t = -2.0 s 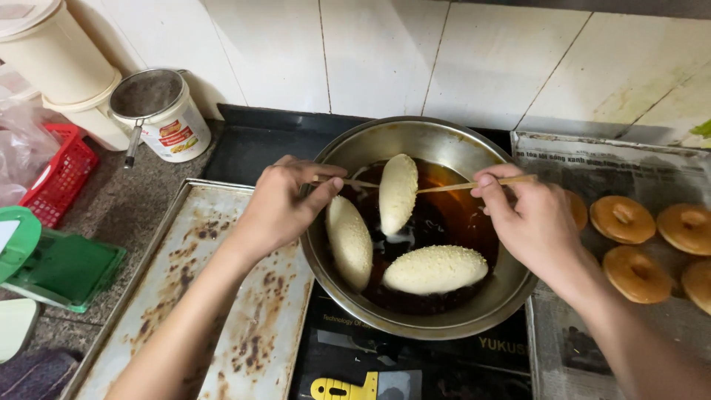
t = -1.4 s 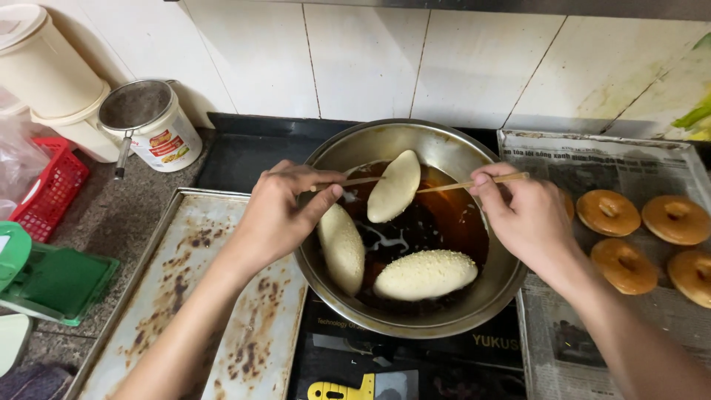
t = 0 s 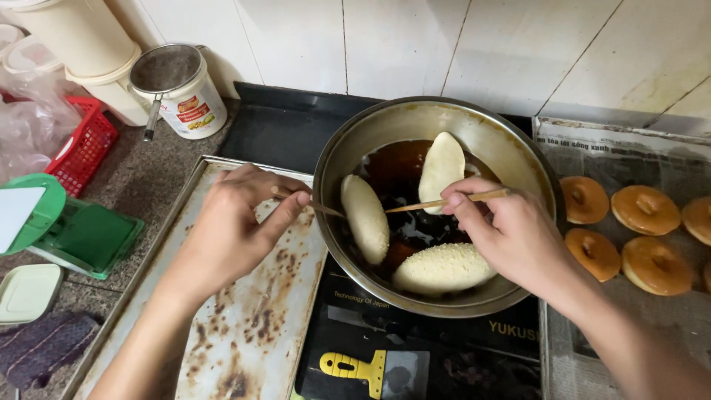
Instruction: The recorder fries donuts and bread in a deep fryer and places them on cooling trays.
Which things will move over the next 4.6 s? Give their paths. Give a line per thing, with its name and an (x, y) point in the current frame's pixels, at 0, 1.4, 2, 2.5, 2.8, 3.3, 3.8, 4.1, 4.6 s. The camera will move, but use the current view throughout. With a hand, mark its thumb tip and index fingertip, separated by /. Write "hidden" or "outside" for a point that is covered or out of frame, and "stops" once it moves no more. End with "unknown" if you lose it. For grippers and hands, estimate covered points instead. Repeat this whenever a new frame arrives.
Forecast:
oval bread dough: (366, 219) (378, 176) stops
oval bread dough: (446, 269) (455, 266) (461, 256) (453, 249) (450, 245) (448, 245) (439, 246) stops
wooden chopstick: (307, 202) (396, 235) (396, 213) (395, 207) (394, 204) (387, 189) (345, 167) (377, 199) (406, 259)
wooden chopstick: (447, 201) (627, 236) (561, 253) (566, 233) (562, 233) (578, 214) (579, 217) (608, 207) (599, 211)
left hand: (307, 202)/(291, 222) (385, 244)/(390, 235) (384, 210)/(388, 207) (390, 204)/(392, 201) (387, 203)/(388, 199) (376, 194)/(381, 187) (329, 173)/(334, 165) (358, 209)/(369, 197) (385, 260)/(396, 252)
right hand: (456, 202)/(446, 203) (651, 224)/(620, 227) (572, 250)/(563, 245) (581, 226)/(566, 229) (576, 226)/(563, 229) (588, 207)/(574, 223) (594, 209)/(581, 218) (621, 200)/(602, 219) (614, 210)/(601, 210)

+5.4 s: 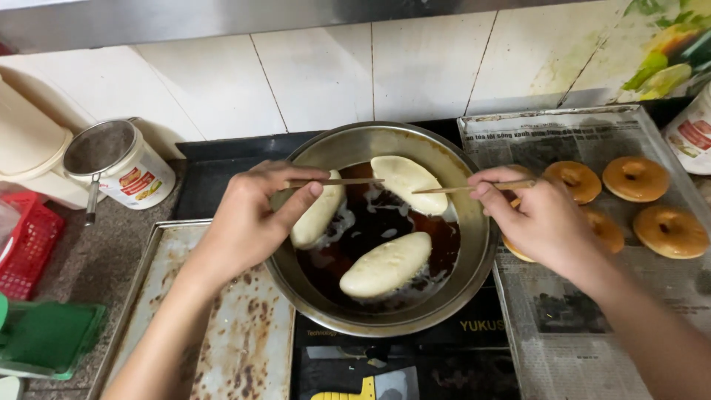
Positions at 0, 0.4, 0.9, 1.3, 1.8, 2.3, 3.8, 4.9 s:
oval bread dough: (410, 184) (409, 173) (401, 175) (393, 177) (398, 179) stops
wooden chopstick: (331, 182) (356, 153) (337, 152) (264, 194) (249, 231) (278, 288) (226, 316) (279, 359)
wooden chopstick: (474, 188) (474, 179) (475, 157) (429, 173) (432, 175) (445, 188) (426, 247) (284, 360)
left hand: (317, 192)/(322, 180) (339, 165)/(343, 155) (323, 166)/(328, 154) (247, 204)/(259, 192) (227, 241)/(244, 229) (261, 283)/(275, 272) (208, 359)/(201, 328) (310, 399)/(307, 378)
right hand: (482, 195)/(476, 188) (479, 191)/(470, 183) (486, 169)/(478, 158) (438, 180)/(424, 171) (448, 179)/(434, 169) (463, 191)/(451, 175) (430, 253)/(405, 229) outside/(303, 365)

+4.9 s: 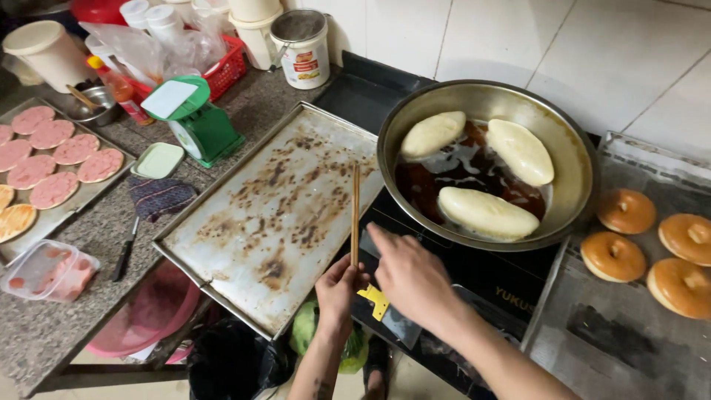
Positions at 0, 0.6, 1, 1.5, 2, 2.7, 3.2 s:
wooden chopstick: (353, 217) (388, 229) (374, 232) (374, 232) hidden hidden hidden
wooden chopstick: (358, 217) (394, 232) (382, 232) (382, 232) hidden hidden hidden
left hand: (351, 268)/(355, 256) (380, 256)/(374, 250) (279, 322)/(286, 310) outside outside outside outside
right hand: (384, 266)/(372, 223) (487, 262)/(479, 236) (402, 288)/(397, 263) (146, 341)/(144, 319) outside outside outside

